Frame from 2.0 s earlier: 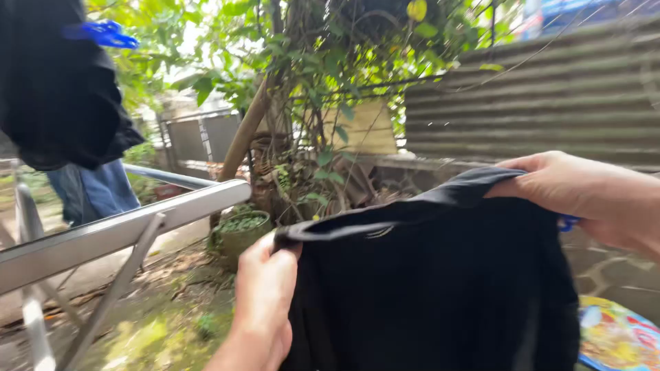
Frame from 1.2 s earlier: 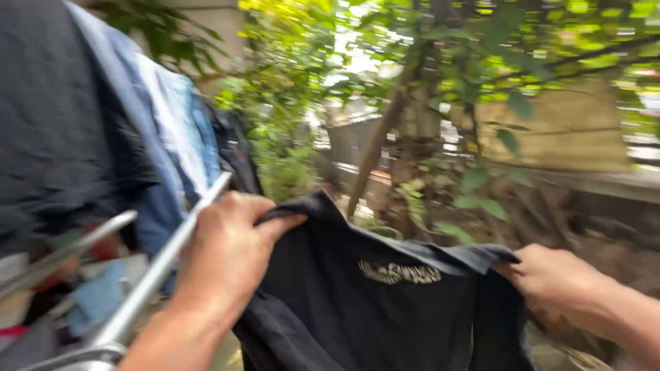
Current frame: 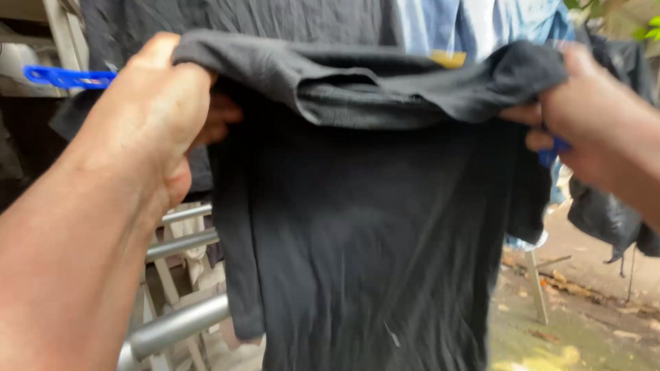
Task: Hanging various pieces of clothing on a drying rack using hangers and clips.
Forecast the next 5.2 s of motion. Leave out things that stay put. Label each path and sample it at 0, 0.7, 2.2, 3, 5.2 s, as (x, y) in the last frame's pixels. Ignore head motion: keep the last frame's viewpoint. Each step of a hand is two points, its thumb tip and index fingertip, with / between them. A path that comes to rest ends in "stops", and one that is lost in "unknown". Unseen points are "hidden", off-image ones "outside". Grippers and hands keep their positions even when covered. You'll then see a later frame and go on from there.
black T-shirt with white print: (371, 206) (395, 239) (296, 250) (318, 260) (370, 231)
blue clothespin: (552, 150) hidden (394, 152) (404, 195) hidden
left hand: (206, 60)/(230, 54) (291, 212)/(282, 220) (7, 203)/(32, 201) (152, 270)/(208, 267) (96, 245)/(101, 243)
right hand: (516, 70)/(514, 61) (414, 167)/(413, 159) (371, 123)/(372, 127) (346, 190)/(375, 214) unknown

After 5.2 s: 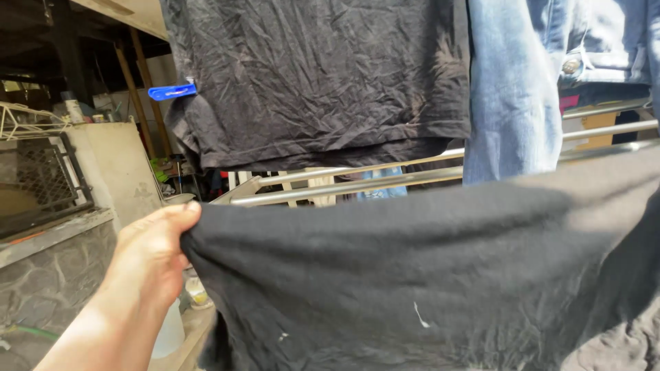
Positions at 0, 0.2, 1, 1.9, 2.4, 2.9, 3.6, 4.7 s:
black T-shirt with white print: (433, 278) (439, 284) (373, 261) (416, 277) (405, 278) (394, 279) (386, 289) hidden
blue clothespin: hidden hidden (272, 259) (299, 274) (291, 286) (304, 279) (297, 275) hidden
left hand: (182, 211)/(190, 210) (222, 239)/(196, 234) (258, 260)/(263, 247) (312, 295)/(300, 280) (307, 298)/(303, 292) (303, 298)/(303, 283) (283, 317)/(284, 316) (161, 236)/(177, 234)

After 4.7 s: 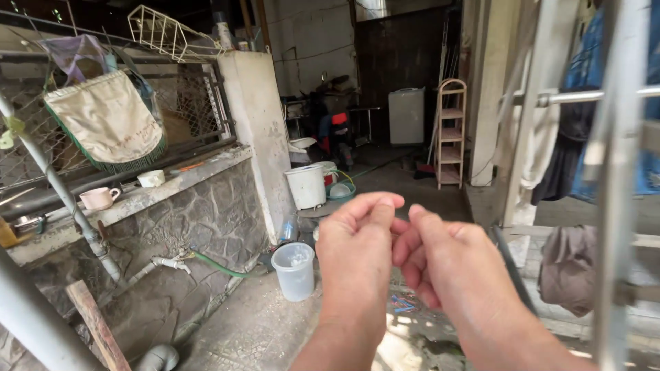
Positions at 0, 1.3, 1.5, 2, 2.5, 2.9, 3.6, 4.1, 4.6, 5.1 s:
left hand: (385, 199)/(401, 199) (344, 92)/(351, 93) (359, 87)/(365, 88) (388, 92)/(393, 93) (436, 79)/(440, 80) (475, 80)/(479, 82) (551, 78)/(553, 81) (640, 74)/(641, 79) outside outside
right hand: (422, 207)/(407, 258) (367, 94)/(360, 108) (379, 90)/(372, 101) (406, 98)/(399, 108) (447, 84)/(439, 93) (487, 84)/(479, 94) (570, 85)/(558, 96) (659, 92)/(638, 105) outside outside

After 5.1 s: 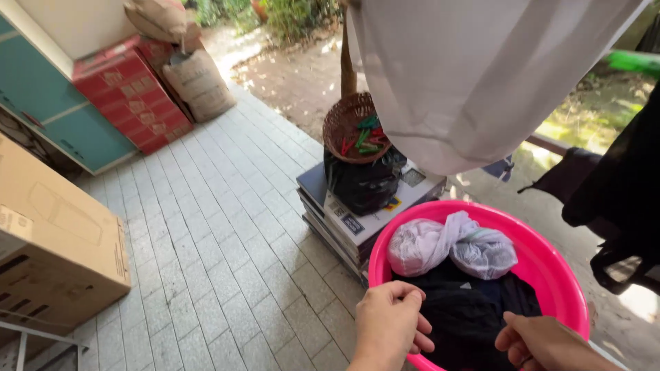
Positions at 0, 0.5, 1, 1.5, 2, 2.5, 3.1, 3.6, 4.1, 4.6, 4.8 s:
black collared shirt with round logo: (469, 319) (469, 319) (469, 319) (459, 324) (453, 283) (369, 213) (350, 141) (370, 3) (245, 93) (251, 191) (281, 190)
left hand: (415, 293)/(425, 299) (425, 311)/(428, 307) (419, 334)/(419, 331) (428, 349)/(426, 336) (441, 315)/(421, 287) (320, 175)/(339, 183) (259, 60)/(302, 70) outside outside (131, 153)/(144, 157) (178, 202)/(183, 206)
right hand: (509, 317)/(510, 343) (486, 325)/(487, 317) (485, 359)/(485, 304) (478, 353)/(488, 356) (429, 254)/(429, 271) (417, 293)/(428, 228) (498, 93)/(470, 93) outside/(419, 10) (254, 82)/(287, 45) (356, 53)/(356, 88) outside

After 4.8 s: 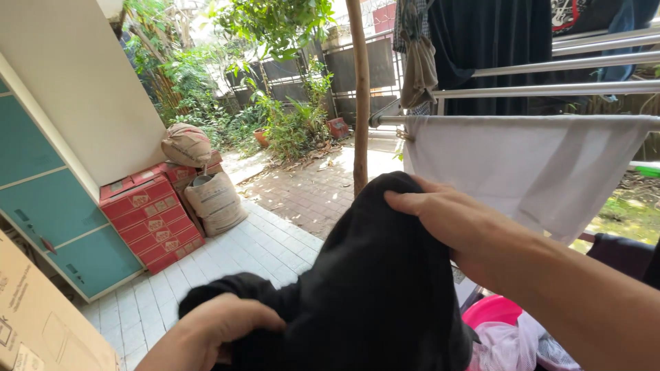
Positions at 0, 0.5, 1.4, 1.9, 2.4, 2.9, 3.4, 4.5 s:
black collared shirt with round logo: (366, 299) (422, 264) (434, 202) (467, 100) (465, 41) (454, 12) (461, 45) (616, 20)
left hand: (270, 310)/(267, 314) (365, 228)/(361, 161) (400, 137)/(384, 136) outside outside outside outside outside
right hand: (383, 191)/(374, 191) (365, 164)/(352, 165) (438, 51)/(420, 49) outside outside outside outside unknown

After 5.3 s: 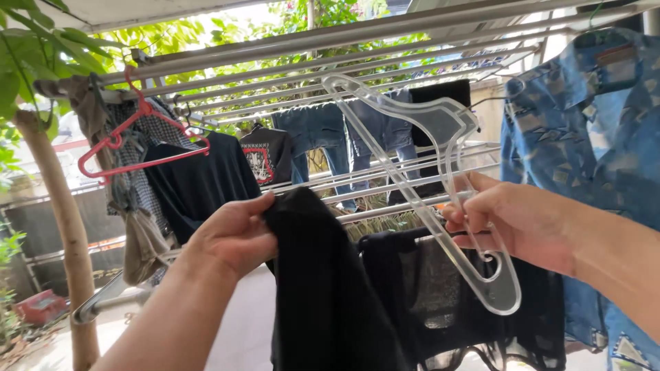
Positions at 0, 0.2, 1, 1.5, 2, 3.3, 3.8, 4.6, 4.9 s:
black collared shirt with round logo: (325, 294) (331, 281) (382, 290) (384, 296) (324, 318) (406, 287) (321, 291) (367, 278) (362, 282)
clear plastic hanger: (433, 170) (384, 179) (337, 112) (345, 145) (298, 207) (472, 150) (496, 226) (427, 227) (433, 223)
left hand: (270, 193)/(284, 196) (269, 156)/(278, 155) (294, 236)/(291, 198) (292, 208)/(308, 215) (303, 209)/(318, 222) (338, 227)/(339, 236) (320, 225)/(319, 227) (368, 207)/(379, 204) (370, 224)/(366, 201)
right hand: (466, 223)/(449, 198) (405, 216)/(389, 190) (353, 166)/(343, 192) (364, 191)/(361, 219) (323, 259)/(318, 248) (485, 172)/(484, 190) (579, 227)/(577, 255) (469, 238)/(475, 268) (471, 232)/(482, 265)

